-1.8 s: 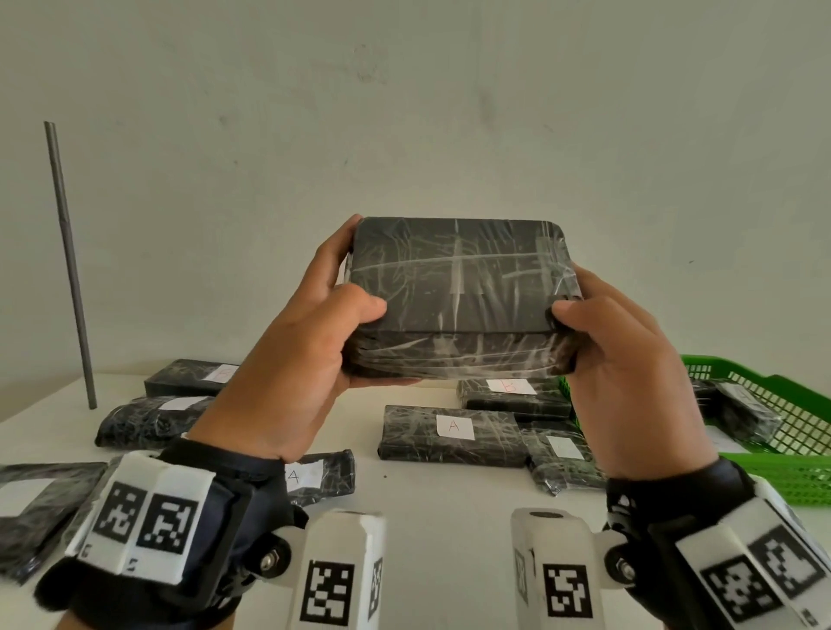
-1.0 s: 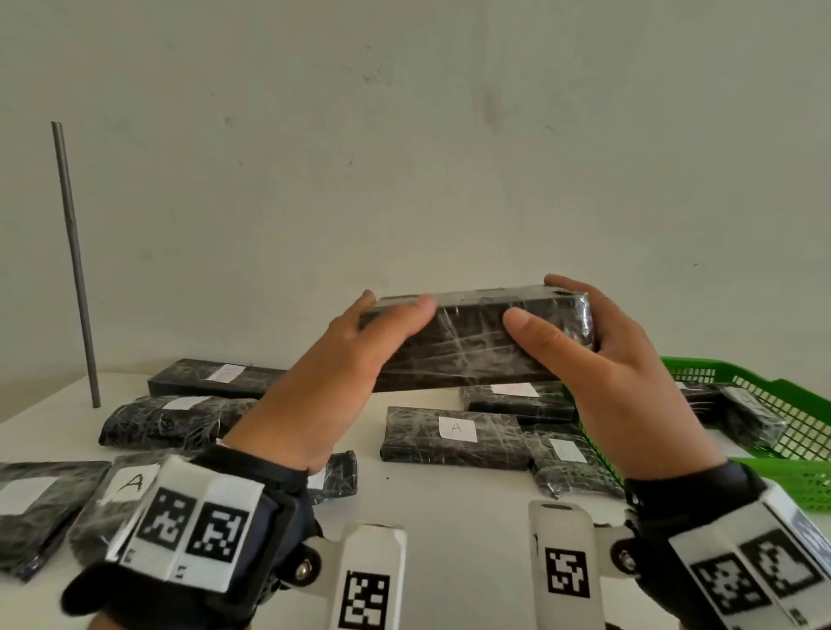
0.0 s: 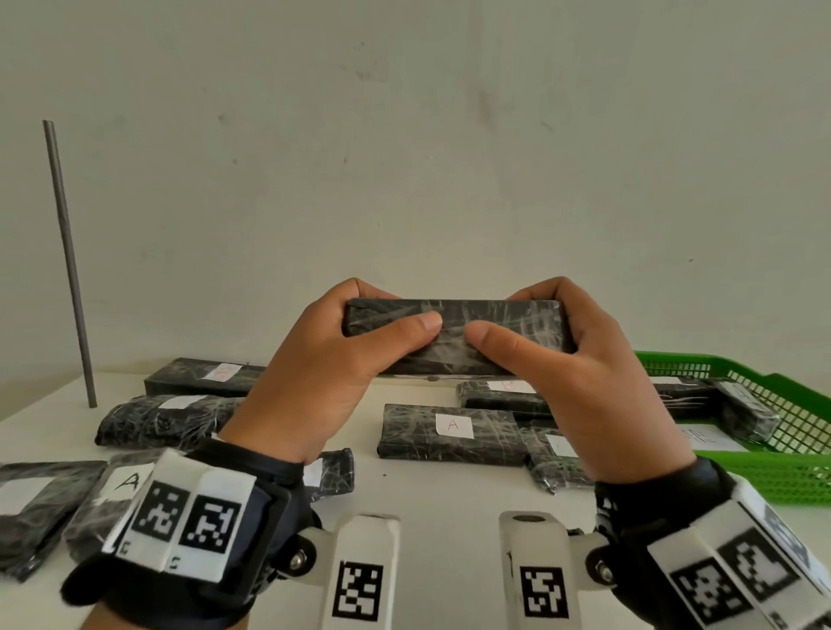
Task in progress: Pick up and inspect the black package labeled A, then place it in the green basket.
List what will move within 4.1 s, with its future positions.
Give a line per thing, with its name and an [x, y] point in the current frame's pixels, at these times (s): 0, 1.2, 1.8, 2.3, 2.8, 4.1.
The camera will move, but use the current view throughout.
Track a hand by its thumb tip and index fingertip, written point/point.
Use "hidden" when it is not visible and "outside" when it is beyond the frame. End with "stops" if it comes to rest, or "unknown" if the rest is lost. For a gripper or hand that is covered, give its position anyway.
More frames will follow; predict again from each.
large black wrapped box labeled A: [454, 338] [460, 340] [473, 339] [450, 338] [447, 373] [464, 333]
left hand: [443, 320]/[412, 316] [420, 307]/[422, 323] [422, 301]/[426, 329] [404, 333]/[399, 322] [427, 298]/[428, 342] [423, 310]/[446, 314]
right hand: [478, 336]/[501, 318] [496, 305]/[505, 315] [556, 329]/[522, 329] [536, 352]/[499, 294] [458, 381]/[467, 309] [494, 316]/[501, 295]

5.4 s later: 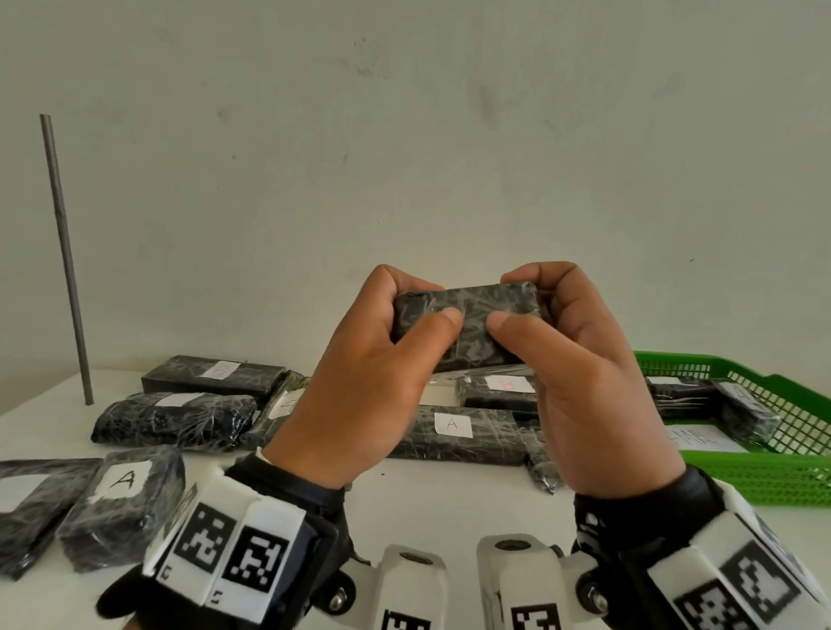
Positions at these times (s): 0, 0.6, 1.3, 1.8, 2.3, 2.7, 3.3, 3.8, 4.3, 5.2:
large black wrapped box labeled A: [467, 329] [462, 347] [455, 386] [469, 376] [468, 363] [475, 359] [475, 363] [473, 360] [450, 361] [431, 362]
left hand: [453, 311]/[454, 307] [410, 290]/[447, 323] [444, 388]/[444, 298] [446, 322]/[454, 324] [465, 293]/[438, 326] [446, 291]/[433, 326] [443, 322]/[452, 321] [446, 319]/[449, 320] [413, 297]/[422, 337] [380, 333]/[384, 311]
right hand: [498, 325]/[496, 285] [503, 314]/[505, 292] [509, 315]/[490, 339] [501, 325]/[492, 313] [479, 296]/[508, 302] [522, 296]/[525, 308] [530, 305]/[513, 302] [509, 317]/[509, 295] [443, 391]/[476, 324] [493, 336]/[494, 342]

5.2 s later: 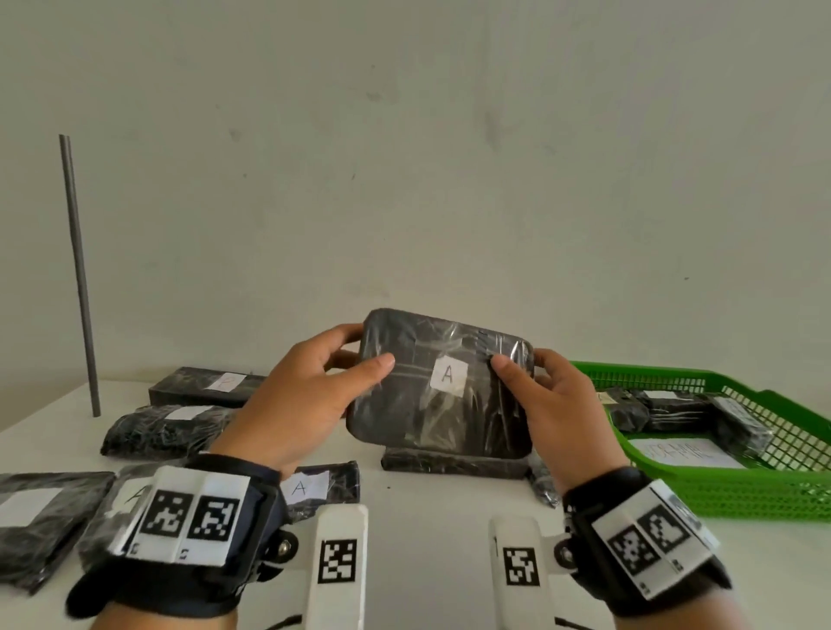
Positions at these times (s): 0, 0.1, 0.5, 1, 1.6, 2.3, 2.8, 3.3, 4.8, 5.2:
large black wrapped box labeled A: [441, 383] [427, 355] [413, 340] [412, 378] [424, 410] stops
small soft black wrapped package labeled A: [312, 487] [312, 487] [312, 487] [312, 487] [312, 487] [390, 496] [579, 240] [641, 142] [683, 245] [656, 236]
left hand: [393, 355]/[395, 332] [376, 335]/[373, 318] [370, 330]/[363, 338] [365, 374]/[352, 389] [360, 443]/[320, 433] [373, 485]/[398, 473] [509, 220]/[504, 232] [551, 81]/[551, 126] [634, 214]/[579, 219] [594, 215]/[561, 206]
right hand: [499, 357]/[500, 362] [497, 351]/[498, 344] [462, 360]/[466, 349] [426, 452]/[444, 427] [387, 468]/[400, 464] [397, 477]/[394, 442] [668, 239]/[631, 190] [697, 112]/[694, 86] [783, 203]/[710, 161] [658, 261]/[683, 174]

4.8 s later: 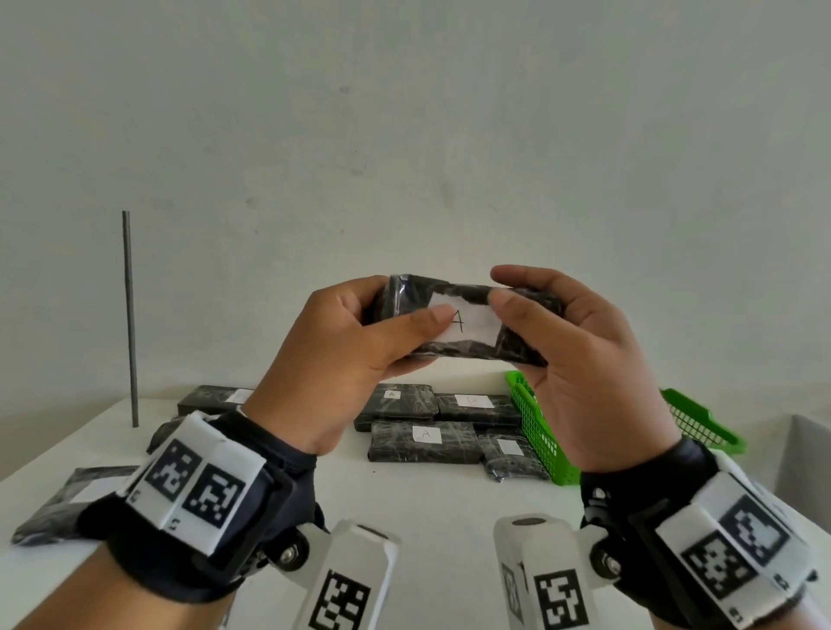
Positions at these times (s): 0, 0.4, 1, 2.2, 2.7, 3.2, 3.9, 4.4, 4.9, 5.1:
small soft black wrapped package labeled A: [465, 320] [455, 317] [454, 326] [444, 354] [442, 353] [440, 352] [449, 355] [447, 362] [441, 361] [448, 359]
left hand: [441, 312]/[442, 303] [426, 314]/[431, 300] [417, 337]/[427, 314] [429, 347]/[434, 337] [416, 330]/[436, 345] [400, 338]/[421, 346] [419, 355]/[427, 356] [421, 370]/[430, 358] [392, 353]/[418, 362] [437, 385]/[418, 335]
right hand: [504, 302]/[495, 278] [462, 324]/[486, 283] [492, 342]/[482, 290] [476, 355]/[471, 323] [466, 339]/[465, 340] [483, 354]/[462, 337] [471, 359]/[468, 335] [463, 381]/[462, 344] [488, 358]/[458, 345] [494, 351]/[465, 363]

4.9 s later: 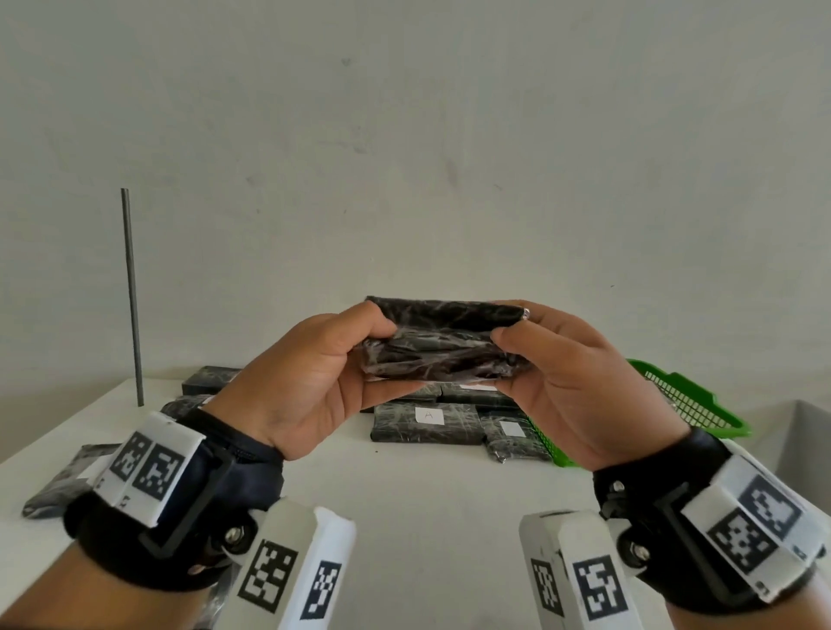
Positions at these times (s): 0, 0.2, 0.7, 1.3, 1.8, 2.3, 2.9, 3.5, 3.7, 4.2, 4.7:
left hand: [394, 330]/[421, 339] [440, 361]/[421, 312] [411, 320]/[426, 325] [407, 302]/[425, 333] [399, 286]/[426, 321] [420, 323]/[432, 329] [413, 331]/[427, 327] [418, 329]/[415, 314] [413, 336]/[418, 315] [437, 342]/[430, 326] [414, 334]/[426, 329]
right hand: [492, 335]/[462, 322] [498, 329]/[468, 341] [480, 327]/[478, 294] [481, 315]/[484, 303] [509, 315]/[478, 298] [474, 334]/[481, 299] [471, 353]/[475, 304] [480, 326]/[470, 311] [476, 329]/[469, 312] [473, 344]/[465, 305] [462, 343]/[461, 316]

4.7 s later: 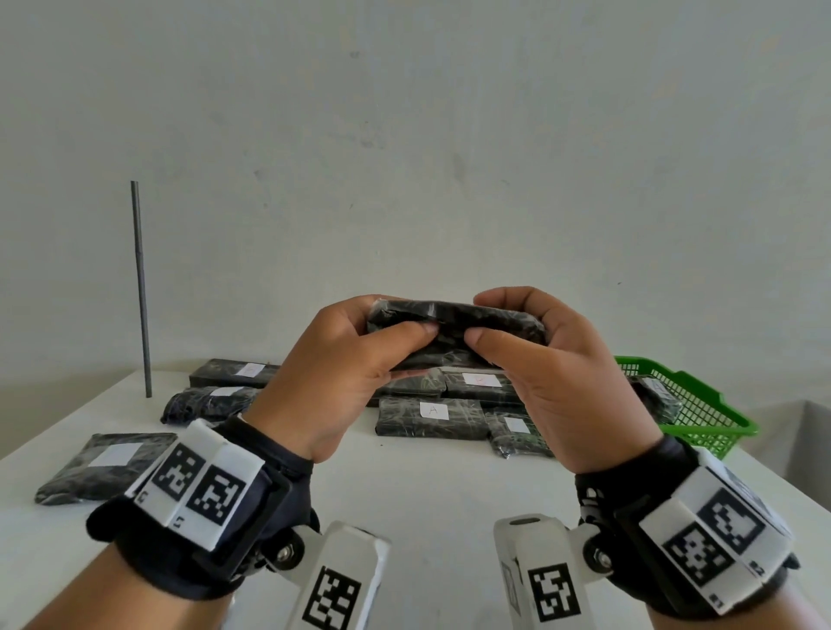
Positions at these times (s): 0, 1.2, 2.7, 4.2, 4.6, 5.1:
small soft black wrapped package labeled A: [454, 333] [461, 338] [459, 355] [449, 337] [446, 350] [447, 352]
left hand: [423, 327]/[435, 322] [413, 331]/[447, 331] [444, 370]/[469, 338] [428, 360]/[410, 322] [449, 372]/[450, 330] [440, 345]/[453, 322]
right hand: [471, 336]/[470, 309] [476, 338]/[480, 310] [475, 356]/[468, 334] [498, 369]/[490, 333] [482, 339]/[466, 325] [466, 355]/[462, 324]

